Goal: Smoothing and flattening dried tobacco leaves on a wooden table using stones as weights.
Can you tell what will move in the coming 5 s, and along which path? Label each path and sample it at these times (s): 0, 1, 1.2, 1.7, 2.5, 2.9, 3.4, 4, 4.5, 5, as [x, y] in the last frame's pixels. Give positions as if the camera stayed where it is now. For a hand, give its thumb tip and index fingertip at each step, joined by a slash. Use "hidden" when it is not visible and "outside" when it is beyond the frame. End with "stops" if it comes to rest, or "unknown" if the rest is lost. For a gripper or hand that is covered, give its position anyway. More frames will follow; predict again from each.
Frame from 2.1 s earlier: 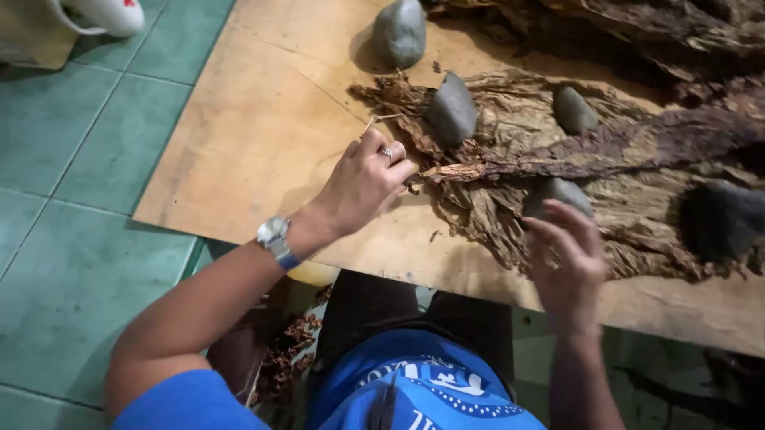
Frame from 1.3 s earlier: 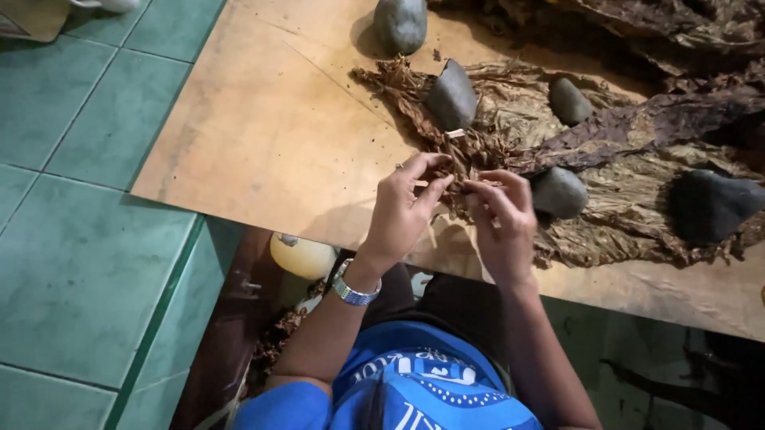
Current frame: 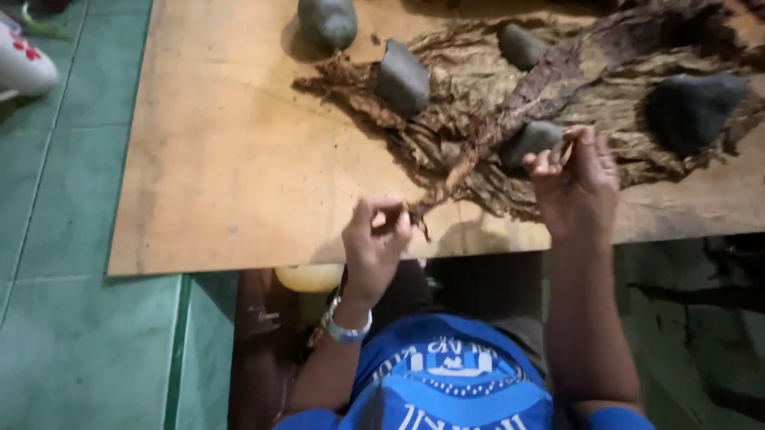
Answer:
dried tobacco leaf: [556, 79] [564, 72] [567, 70] [559, 63] [552, 51] [543, 51] [563, 40] [574, 50] [557, 49] [590, 36]
left hand: [406, 217]/[397, 203] [399, 176]/[387, 157] [408, 185]/[398, 173] [433, 152]/[425, 140] [424, 129]/[422, 128] [420, 132]/[440, 147] [435, 147]/[434, 137] [399, 108]/[405, 91] [413, 103]/[423, 82] [440, 105]/[429, 91]
right hand: [589, 133]/[567, 136] [523, 150]/[534, 112] outside [462, 192]/[458, 182] [457, 158]/[450, 163] [452, 174]/[445, 169] [466, 137]/[460, 132] [453, 196]/[454, 197] [453, 135]/[448, 102] [459, 43]/[471, 33]

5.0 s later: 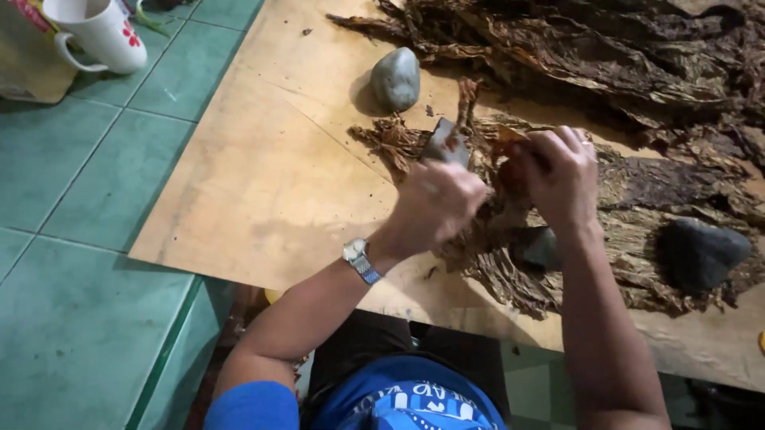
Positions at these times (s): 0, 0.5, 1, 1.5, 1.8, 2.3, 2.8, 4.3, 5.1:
dried tobacco leaf: [633, 185] [614, 185] [605, 191] [605, 189] [610, 190] [608, 181] [601, 173] [581, 187] [626, 193]
flat pointed grey stone: [445, 143] [445, 143] [445, 143] [444, 141] [506, 94] [443, 140] [426, 137] hidden [428, 162]
left hand: [488, 202]/[483, 188] [462, 151]/[440, 132] [421, 167]/[423, 151] [419, 191]/[437, 181] [410, 168]/[424, 163] [415, 139]/[424, 125] [403, 134]/[406, 125] [480, 149]/[482, 130] [610, 222]/[612, 221]
right hand: [514, 149]/[526, 145] [492, 162]/[504, 159] [471, 125]/[469, 115] [421, 156]/[433, 131] [520, 83]/[531, 51] [435, 135]/[451, 105] [405, 152]/[431, 122] [620, 205]/[631, 192] [622, 224]/[644, 216]

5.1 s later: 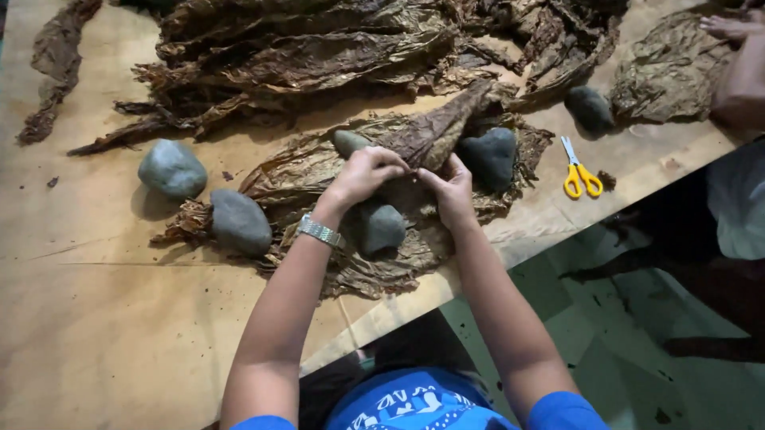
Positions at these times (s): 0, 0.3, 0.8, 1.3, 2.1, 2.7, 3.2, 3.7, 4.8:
dried tobacco leaf: [400, 143] [397, 130] [397, 136] [412, 175] [374, 148] [376, 159] [369, 144] [378, 177] [372, 178]
chunky grey stone: [381, 228] [381, 228] [381, 228] [381, 228] [381, 228] [381, 228] [366, 231] [449, 257] [408, 235]
left hand: [405, 172]/[409, 169] [318, 103]/[326, 98] [299, 64]/[307, 65] [378, 148]/[393, 122] [360, 176]/[362, 166] [360, 207]/[366, 199] [355, 158]/[363, 159] [381, 256]/[383, 252] [379, 301]/[374, 308]
right hand: [414, 168]/[425, 152] [422, 177]/[434, 161] [485, 168]/[486, 150] [485, 224]/[488, 187] [429, 200]/[430, 193] [437, 169]/[435, 162] [351, 259]/[357, 205] [470, 289]/[442, 224] [392, 262]/[399, 207]

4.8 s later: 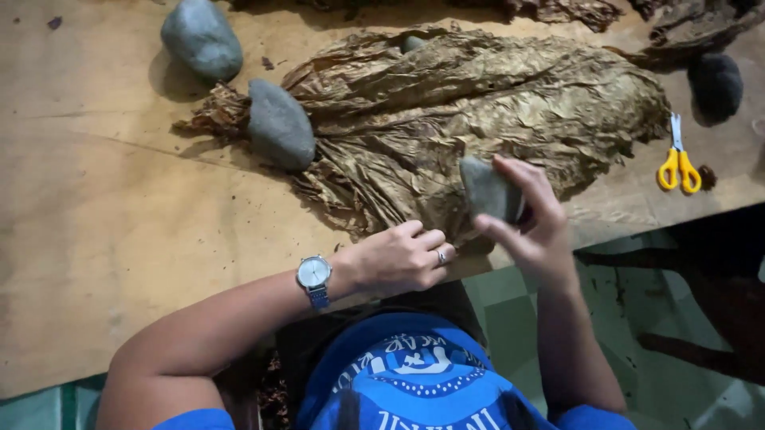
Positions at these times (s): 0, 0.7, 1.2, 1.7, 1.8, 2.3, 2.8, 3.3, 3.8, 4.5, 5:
dried tobacco leaf: [472, 117] [460, 126] [476, 122] [490, 122] [486, 122] [493, 119] [497, 120] [474, 129] [462, 128] [457, 124] [452, 142]
flat pointed grey stone: [280, 124] [280, 124] [280, 124] [280, 124] [282, 119] [276, 117] [296, 123] [283, 56] stops
chunky grey stone: [491, 195] [465, 218] [476, 210] stops
small oval greenish stone: [414, 44] [414, 44] [414, 44] [414, 44] [414, 44] [414, 44] [414, 44] [414, 44] [408, 54] outside [430, 66]
left hand: [443, 261]/[434, 266] [378, 221]/[369, 226] [361, 240]/[354, 244] [323, 163]/[321, 134] [322, 159]/[303, 114] [310, 152]/[309, 103] [318, 171]/[320, 121] [407, 79]/[392, 64] [404, 92]/[404, 82] [415, 38]/[420, 33] [399, 26]/[398, 7]
right hand: [474, 225]/[499, 162] [440, 253]/[458, 199] [349, 220]/[333, 177] [329, 232]/[317, 189] [325, 235]/[317, 182] [312, 234]/[306, 178] [332, 251]/[306, 196] [466, 21]/[460, 10] [411, 67]/[414, 46] [494, 4]/outside [420, 90]/[426, 45]

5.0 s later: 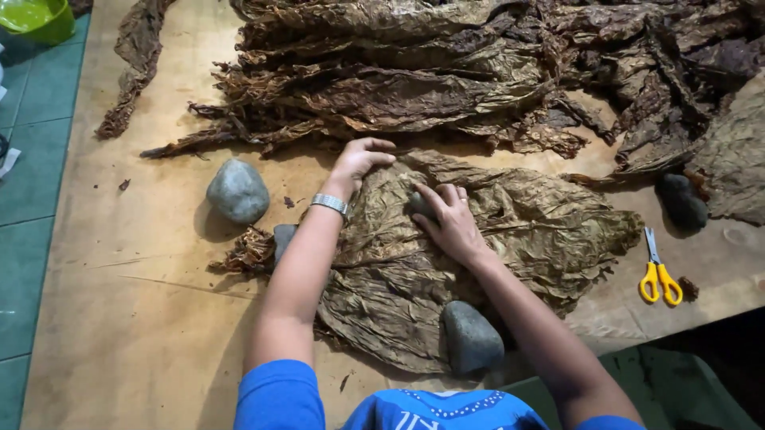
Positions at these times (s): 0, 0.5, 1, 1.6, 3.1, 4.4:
dried tobacco leaf: [448, 253] [441, 259] [443, 256] [442, 249] [439, 257] [420, 244]
small oval greenish stone: [422, 205] [414, 158] [408, 165] [406, 163] [414, 172] [414, 172]
left hand: [396, 162]/[395, 145] [392, 155]/[391, 143] [373, 178]/[371, 174] [345, 173]/[352, 171] [431, 219]/[394, 164] [502, 264]/[519, 224]
right hand: [415, 220]/[418, 186] [403, 170]/[414, 145] [399, 180]/[410, 155] [395, 175]/[410, 156] [467, 203]/[472, 170] [464, 251]/[457, 225]

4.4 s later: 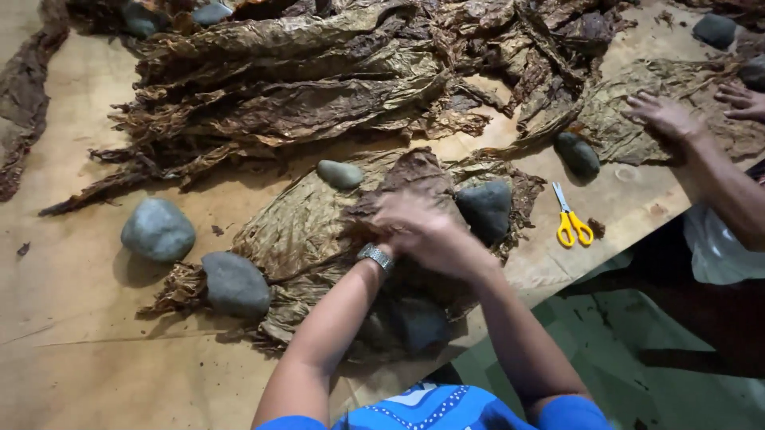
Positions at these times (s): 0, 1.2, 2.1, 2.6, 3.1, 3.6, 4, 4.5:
dried tobacco leaf: [353, 245] [362, 241] [404, 234] [393, 242] stops
large dark stone: [484, 209] [528, 167] [581, 157] [569, 167] stops
yellow-handled scissors: [569, 220] [569, 220] [579, 220] [583, 219] [606, 214] [604, 203] [609, 209] [609, 209]
left hand: [444, 248]/[451, 207] [470, 252]/[466, 204] [476, 258]/[469, 186] [478, 258]/[467, 188] [481, 256]/[470, 181] [484, 254]/[473, 179] [480, 256]/[472, 187] [500, 235]/[497, 177]
right hand: [390, 241]/[376, 217] [507, 174]/[540, 147] [533, 183]/[578, 139] [569, 216]/[576, 206] [600, 216]/[599, 207] [623, 191]/[624, 187] [486, 219]/[499, 184] [495, 219]/[499, 180]

